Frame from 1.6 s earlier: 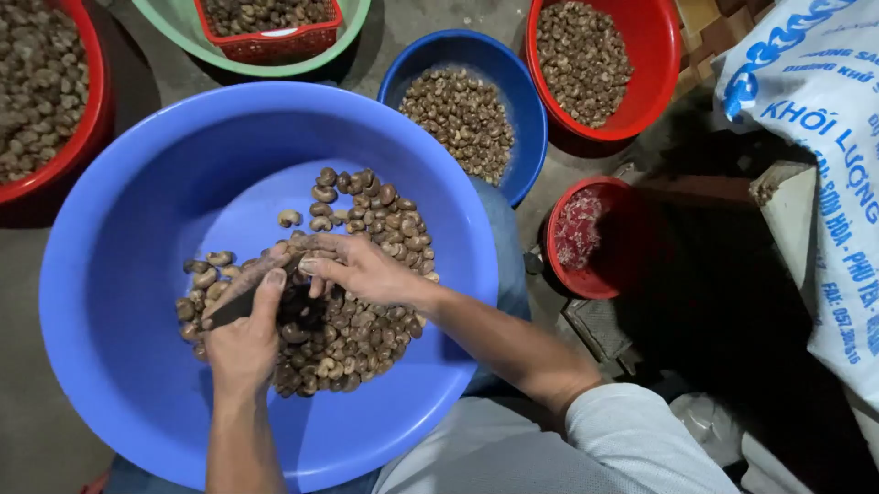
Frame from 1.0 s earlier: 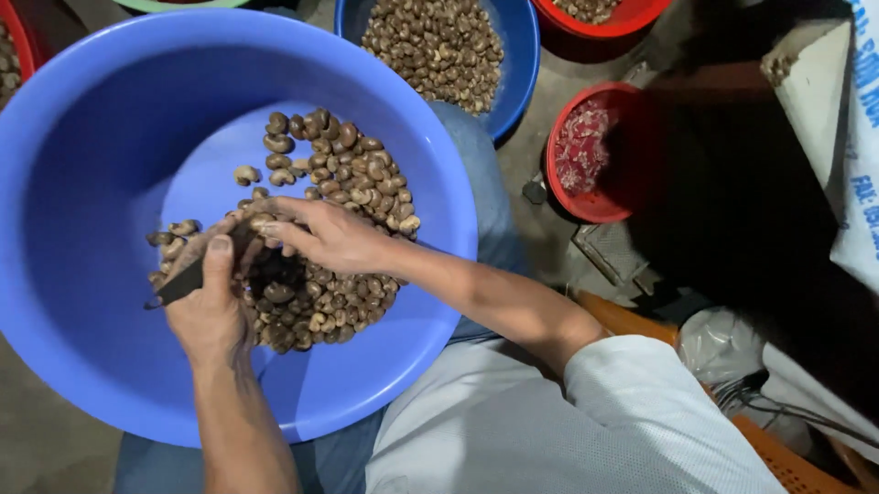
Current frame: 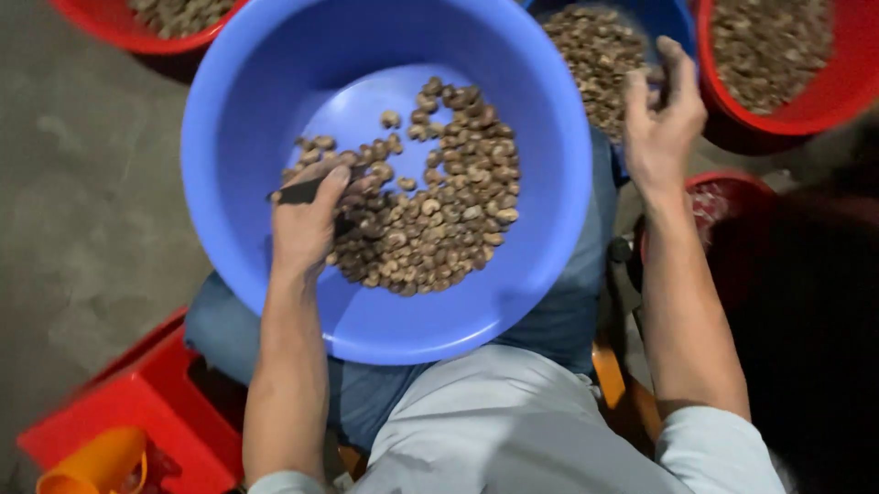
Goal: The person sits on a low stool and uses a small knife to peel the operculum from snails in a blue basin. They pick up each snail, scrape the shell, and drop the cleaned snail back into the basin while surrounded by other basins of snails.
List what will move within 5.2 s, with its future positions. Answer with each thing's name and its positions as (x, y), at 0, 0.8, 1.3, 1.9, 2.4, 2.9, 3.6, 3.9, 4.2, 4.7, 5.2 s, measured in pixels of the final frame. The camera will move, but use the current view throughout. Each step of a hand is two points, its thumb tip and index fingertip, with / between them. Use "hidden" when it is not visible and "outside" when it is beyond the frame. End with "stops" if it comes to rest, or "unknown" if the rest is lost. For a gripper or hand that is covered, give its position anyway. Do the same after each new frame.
small black knife: (309, 191) (348, 174) (334, 184) (298, 187) (308, 184) (309, 187) (331, 184) (345, 184) stops
small brown snail: hidden hidden (387, 154) (364, 153) (370, 155) (373, 156) hidden hidden hidden hidden hidden
left hand: (346, 170)/(345, 161) (354, 165)/(360, 150) (353, 173)/(360, 149) (330, 160)/(336, 146) (339, 164)/(341, 152) (338, 164)/(348, 152) (361, 166)/(364, 156) (364, 173)/(367, 159) (360, 170)/(365, 156) (365, 167)/(369, 157) (360, 164)/(368, 150)
right hand: (637, 78)/(660, 42) (400, 186)/(404, 176) (397, 154)/(387, 157) (378, 149)/(375, 142) (375, 162)/(366, 138) (381, 168)/(371, 152) (474, 122)/(470, 101) (397, 221)/(396, 204) (409, 221)/(405, 204) (408, 228)/(416, 217) (398, 185)/(401, 170)

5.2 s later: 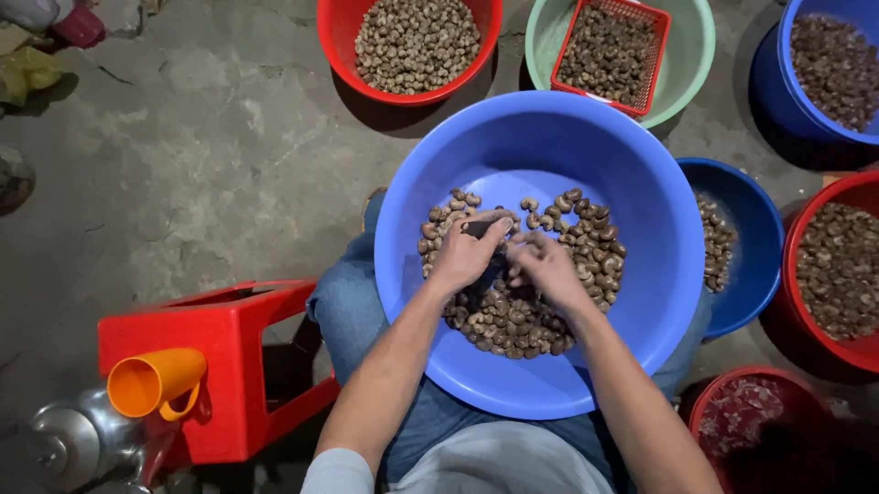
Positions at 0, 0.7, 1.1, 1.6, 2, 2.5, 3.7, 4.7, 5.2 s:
left hand: (504, 220)/(510, 213) (505, 221)/(510, 215) (508, 222)/(511, 215) (509, 222)/(515, 213) (520, 222)/(525, 210) (509, 216)/(520, 206) (517, 219)/(527, 208) (515, 236)/(518, 227) (513, 230)/(518, 221)
right hand: (511, 249)/(515, 239) (491, 279)/(498, 260) (494, 292)/(490, 274) (497, 267)/(500, 261) (537, 230)/(530, 228) (540, 231)/(538, 226) (536, 234)/(534, 214) (716, 242)/(723, 224) (498, 295)/(507, 288)

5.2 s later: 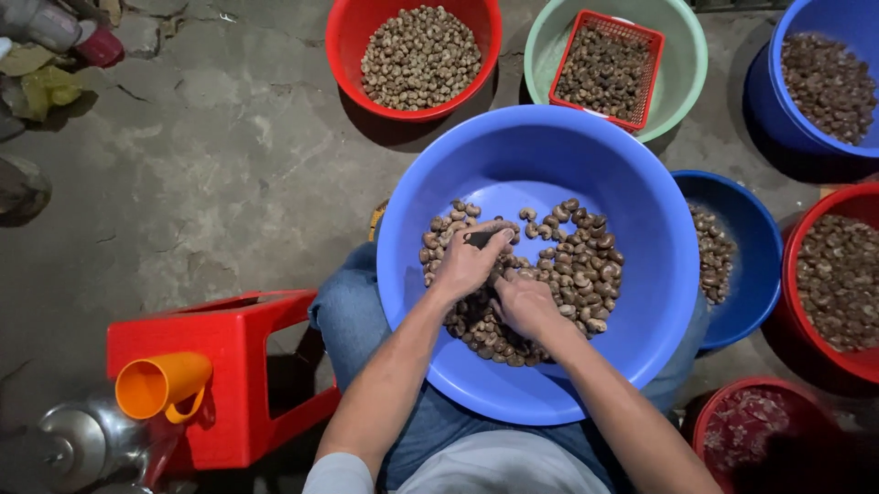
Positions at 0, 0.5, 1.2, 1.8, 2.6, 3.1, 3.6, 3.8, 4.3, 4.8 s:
small black knife: (482, 237) (483, 237) (485, 233) (484, 233) (478, 231) (474, 226) (474, 223) (472, 219) (466, 214) (476, 225)
small brown snail: hidden hidden (517, 235) (523, 232) (521, 227) (520, 226) (536, 222) (621, 211) hidden hidden
left hand: (507, 233)/(511, 224) (507, 232)/(514, 225) (506, 224)/(513, 217) (513, 228)/(517, 222) (507, 224)/(510, 220) (526, 207)/(509, 229) (510, 216)/(513, 210) (497, 211)/(501, 203) (498, 202)/(502, 200) (505, 209)/(508, 218)
right hand: (497, 300)/(505, 293) (509, 299)/(508, 292) (518, 245)/(520, 237) (531, 234)/(532, 229) (529, 236)/(535, 227) (527, 232)/(534, 224) (537, 227)/(546, 223) (614, 215)/(632, 207) (581, 226)/(586, 214) (508, 271)/(512, 249)

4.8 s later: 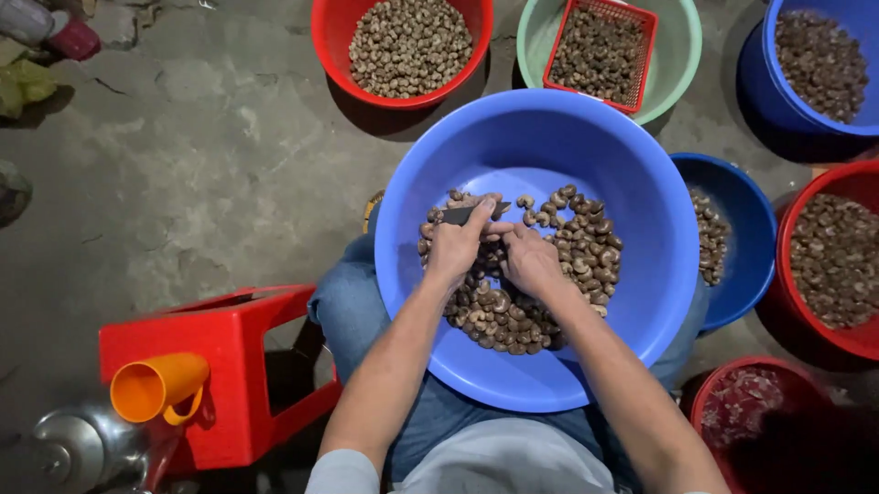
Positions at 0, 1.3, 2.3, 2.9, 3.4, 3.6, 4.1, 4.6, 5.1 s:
small black knife: (468, 214) (482, 227) (470, 219) (470, 223) (470, 222) (469, 220) (479, 227) (451, 203) (456, 199)
left hand: (497, 197)/(501, 206) (510, 220)/(518, 211) (506, 213)/(505, 212) (501, 212)/(509, 206) (506, 211)/(514, 205) (513, 207)/(508, 214) (510, 216)/(522, 202) (476, 191)/(484, 182) (483, 192)/(486, 180)
right hand: (502, 260)/(506, 238) (527, 222)/(523, 209) (521, 230)/(522, 202) (532, 223)/(524, 202) (515, 231)/(522, 197) (518, 227)/(526, 193) (549, 213)/(534, 218) (671, 199)/(685, 174) (558, 225)/(557, 204)

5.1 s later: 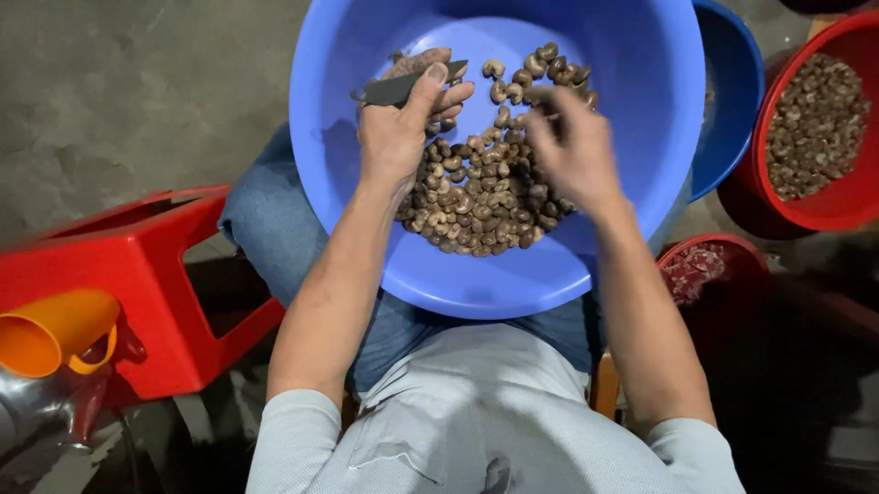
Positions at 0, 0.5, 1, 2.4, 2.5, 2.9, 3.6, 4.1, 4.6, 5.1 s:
large blue plastic basin: (496, 117) (496, 117) (496, 117) (496, 117) (496, 117) (496, 117) (496, 117) (496, 117) (496, 117) (533, 138)
small black knife: (404, 85) (401, 91) (422, 100) (422, 107) (424, 106) (432, 112) (441, 125) (435, 112) (414, 96) (352, 130)
small brown snail: hidden hidden (476, 95) (483, 97) (487, 99) (491, 109) (495, 124) (491, 112) hidden hidden
left hand: (438, 74)/(442, 57) (433, 80)/(441, 61) (456, 85)/(458, 78) (483, 81)/(469, 101) (484, 75)/(466, 112) (473, 100)/(484, 88) (478, 117)/(500, 104) (475, 113)/(487, 97) (450, 77)/(467, 81) (357, 97)/(397, 100)
right hand: (530, 120)/(529, 91) (454, 127)/(456, 131) (485, 97)/(482, 90) (486, 103)/(496, 78) (477, 110)/(494, 77) (483, 114)/(483, 78) (497, 127)/(497, 91) (502, 113)/(481, 109) (664, 94)/(665, 81) (660, 145)/(710, 112)

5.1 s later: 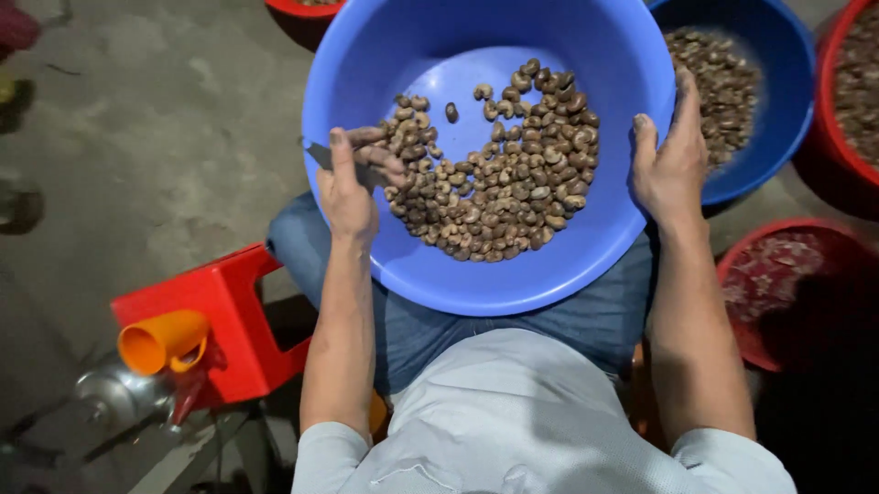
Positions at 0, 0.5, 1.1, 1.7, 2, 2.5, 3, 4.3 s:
large blue plastic basin: (489, 137) (520, 154) (530, 133) (515, 137) (509, 132) (425, 197) (426, 202) (449, 180)
small black knife: (338, 162) (149, 284) (147, 209) (322, 109) (275, 118) (209, 118) (210, 113) (196, 104)
left hand: (333, 135)/(374, 133) (113, 261)/(195, 218) (183, 188)/(231, 174) (334, 116)/(332, 113) (292, 107)/(302, 132) (228, 114)/(244, 133) (225, 102)/(245, 125) (218, 87)/(232, 133)
right hand: (645, 121)/(686, 76) (655, 150)/(704, 104) (680, 144)/(717, 99) (680, 126)/(717, 94) (745, 123)/(775, 82) (700, 185)/(747, 142) (685, 210)/(727, 175) (685, 227)/(734, 191)

